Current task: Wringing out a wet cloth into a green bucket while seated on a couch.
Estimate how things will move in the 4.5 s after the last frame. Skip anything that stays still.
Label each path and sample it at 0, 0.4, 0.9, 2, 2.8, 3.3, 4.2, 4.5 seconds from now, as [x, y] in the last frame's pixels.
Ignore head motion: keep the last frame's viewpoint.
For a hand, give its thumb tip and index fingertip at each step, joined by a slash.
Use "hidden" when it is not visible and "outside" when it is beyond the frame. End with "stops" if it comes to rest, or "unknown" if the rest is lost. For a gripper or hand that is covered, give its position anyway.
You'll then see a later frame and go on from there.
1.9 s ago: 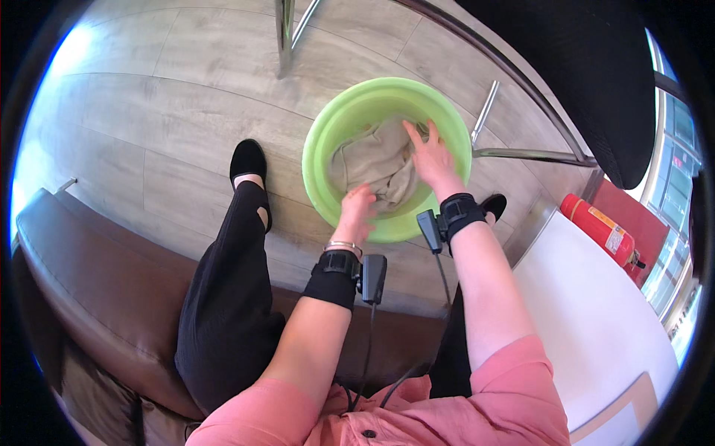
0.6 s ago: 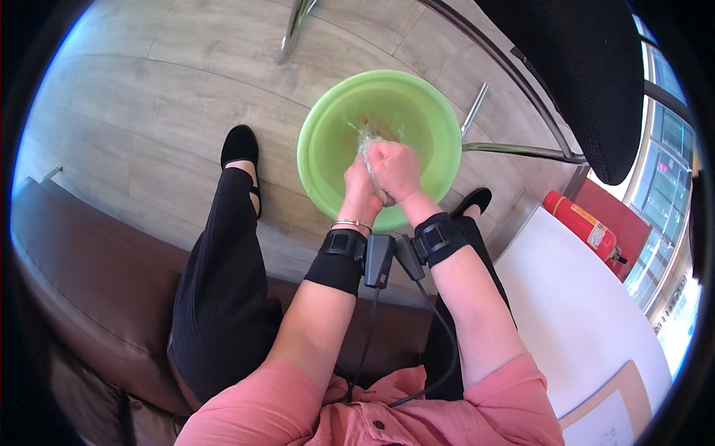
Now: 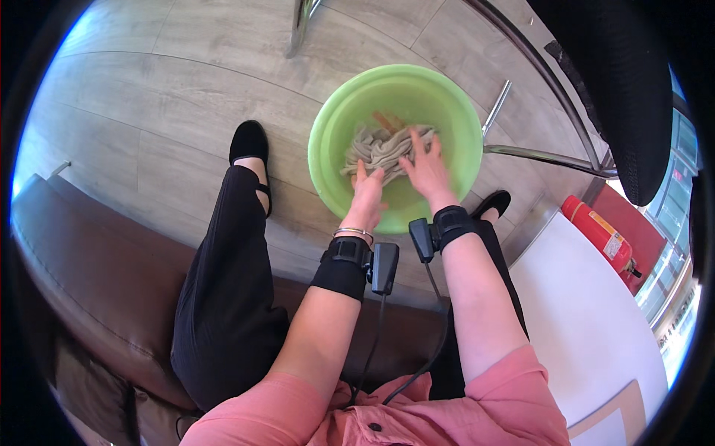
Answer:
light grey wet cloth: [387, 151] [382, 162] [400, 165] [381, 160] [402, 183] [407, 177] [387, 158] [398, 180]
left hand: [380, 169]/[358, 161] [368, 147]/[383, 145] [392, 144]/[403, 143] [380, 166]/[359, 160] [400, 150]/[406, 147] [392, 154]/[404, 163] [373, 156]/[376, 161] [385, 147]/[397, 144]
right hand: [409, 154]/[417, 132] [388, 194]/[403, 189] [389, 176]/[398, 184] [402, 160]/[407, 147] [392, 190]/[395, 181] [404, 140]/[416, 152] [400, 178]/[409, 172] [398, 197]/[410, 203]

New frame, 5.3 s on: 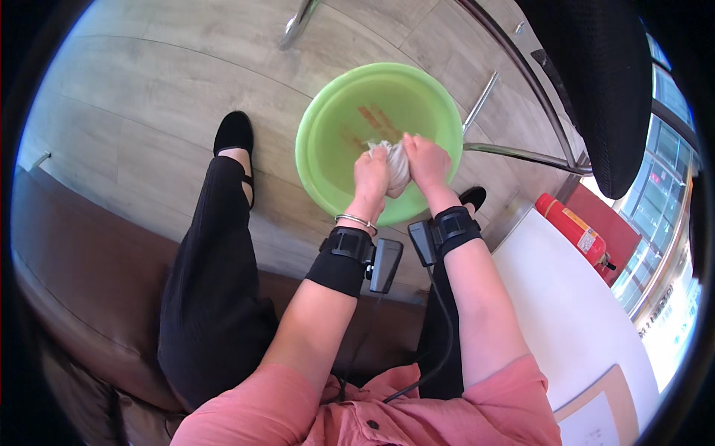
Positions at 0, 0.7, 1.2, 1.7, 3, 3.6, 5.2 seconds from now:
light grey wet cloth: [394, 166] [355, 145] [385, 180] [384, 179] [369, 159] [384, 177] [369, 145]
left hand: [378, 148]/[385, 152] [366, 162]/[341, 148] [360, 143]/[378, 144] [382, 151]/[390, 151] [357, 166]/[328, 151] [389, 153]/[375, 142] [355, 149]/[343, 147]
right hand: [404, 135]/[410, 147] [381, 158]/[384, 144] [389, 199]/[390, 194] [376, 171]/[381, 176] [397, 154]/[407, 141] [378, 187]/[387, 195] [384, 170]/[391, 152]

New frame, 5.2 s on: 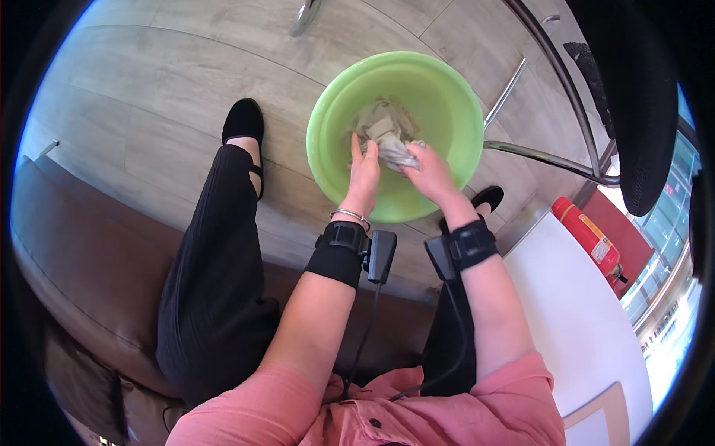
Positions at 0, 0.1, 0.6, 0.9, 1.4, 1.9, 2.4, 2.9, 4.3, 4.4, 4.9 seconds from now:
light grey wet cloth: [387, 136] [396, 158] [405, 160] [404, 169] [399, 141] [387, 148] [402, 174] [406, 175] [400, 178] [405, 177] [405, 164]
left hand: [371, 140]/[359, 137] [362, 131]/[382, 131] [403, 143]/[408, 138] [399, 144]/[408, 146] [386, 155]/[363, 140] [379, 143]/[364, 141] [392, 134]/[406, 133] [387, 152]/[398, 153] [375, 138]/[391, 134] [395, 135]/[403, 130] [392, 141]/[408, 147]
right hand: [401, 162]/[409, 144] [407, 180]/[413, 162] [397, 171]/[400, 172] [406, 141]/[409, 144] [433, 142]/[438, 133] [402, 160]/[412, 144] [391, 183]/[405, 194] [407, 139]/[415, 156] [401, 174]/[397, 164] [402, 178]/[398, 173] [407, 137]/[410, 145]

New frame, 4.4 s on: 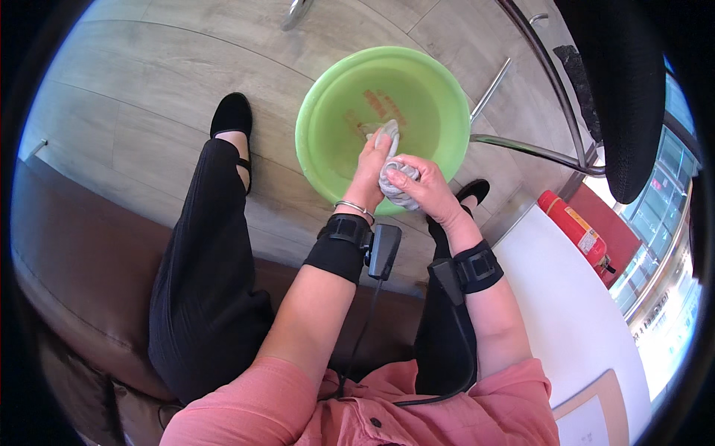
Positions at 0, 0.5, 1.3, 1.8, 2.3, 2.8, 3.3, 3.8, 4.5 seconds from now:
light grey wet cloth: [392, 171] [392, 158] [380, 140] [376, 132] [385, 156] [396, 157] [415, 149] [402, 174] [402, 167]
left hand: [382, 130]/[389, 124] [379, 135]/[395, 141] [364, 164]/[344, 143] [375, 144]/[349, 117] [378, 124]/[384, 127] [377, 132]/[388, 136] [390, 161]/[372, 148] [388, 132]/[400, 139] [391, 141]/[401, 144]
right hand: [389, 171]/[386, 166] [394, 131]/[397, 139] [411, 147]/[424, 132] [392, 146]/[406, 134] [378, 171]/[381, 168] [404, 125]/[408, 135] [463, 133]/[452, 140] [419, 151]/[404, 152] [403, 133]/[411, 144]

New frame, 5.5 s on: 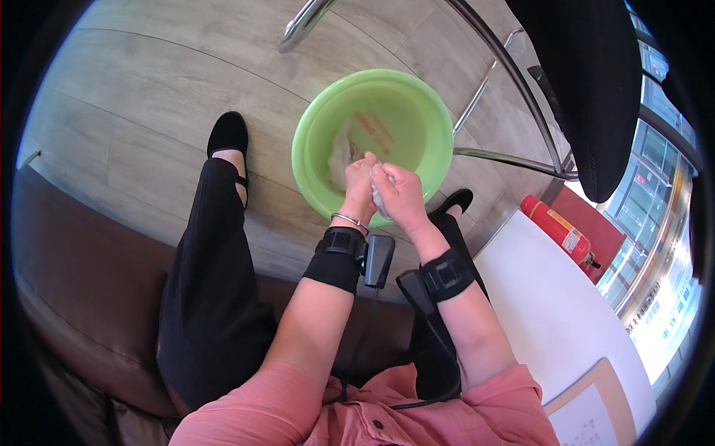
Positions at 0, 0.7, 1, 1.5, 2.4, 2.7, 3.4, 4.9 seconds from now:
light grey wet cloth: [378, 192] [401, 177] [392, 175] [395, 195] [378, 189] [396, 186] [397, 168] [406, 170]
left hand: [370, 151]/[382, 160] [388, 154]/[397, 163] [371, 148]/[381, 154] [381, 158]/[392, 163] [379, 148]/[390, 153] [387, 153]/[396, 158] [385, 149]/[391, 140] [390, 142]/[396, 153]
right hand: [378, 168]/[375, 169] [414, 147]/[415, 157] [396, 148]/[395, 158] [392, 153]/[395, 166] [379, 164]/[377, 186] [400, 143]/[400, 163] [414, 156]/[396, 161] [435, 150]/[421, 156]

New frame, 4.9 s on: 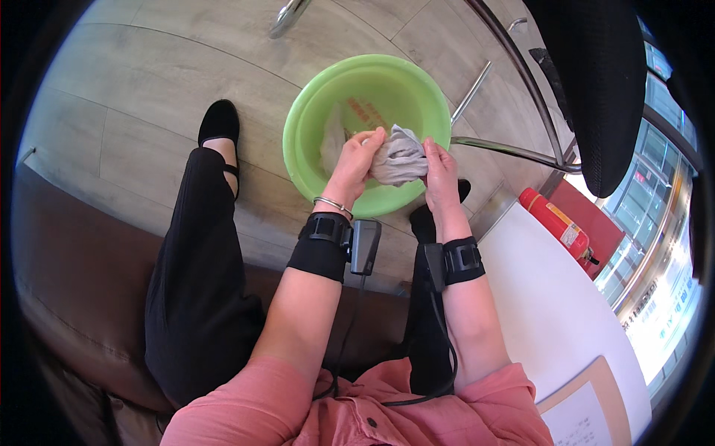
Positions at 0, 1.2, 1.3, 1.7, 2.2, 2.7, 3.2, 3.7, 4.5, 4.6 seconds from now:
light grey wet cloth: [399, 157] [452, 199] [446, 200] [442, 185] [426, 194] [429, 189] [432, 203] [437, 192] [460, 197] [467, 205]
left hand: [382, 129]/[388, 141] [439, 194]/[461, 172] [439, 203]/[466, 182] [432, 153]/[424, 148] [409, 159]/[407, 166] [417, 160]/[427, 164] [435, 175]/[442, 184] [460, 173]/[462, 179] [453, 162]/[452, 178] [448, 178]/[452, 189]
right hand: [428, 137]/[414, 144] [470, 204]/[458, 210] [464, 204]/[459, 206] [488, 184]/[474, 186] [464, 196]/[447, 205] [444, 215]/[428, 224] [469, 174]/[452, 184] [465, 167]/[441, 174] [459, 226]/[452, 229] [463, 216]/[452, 230]

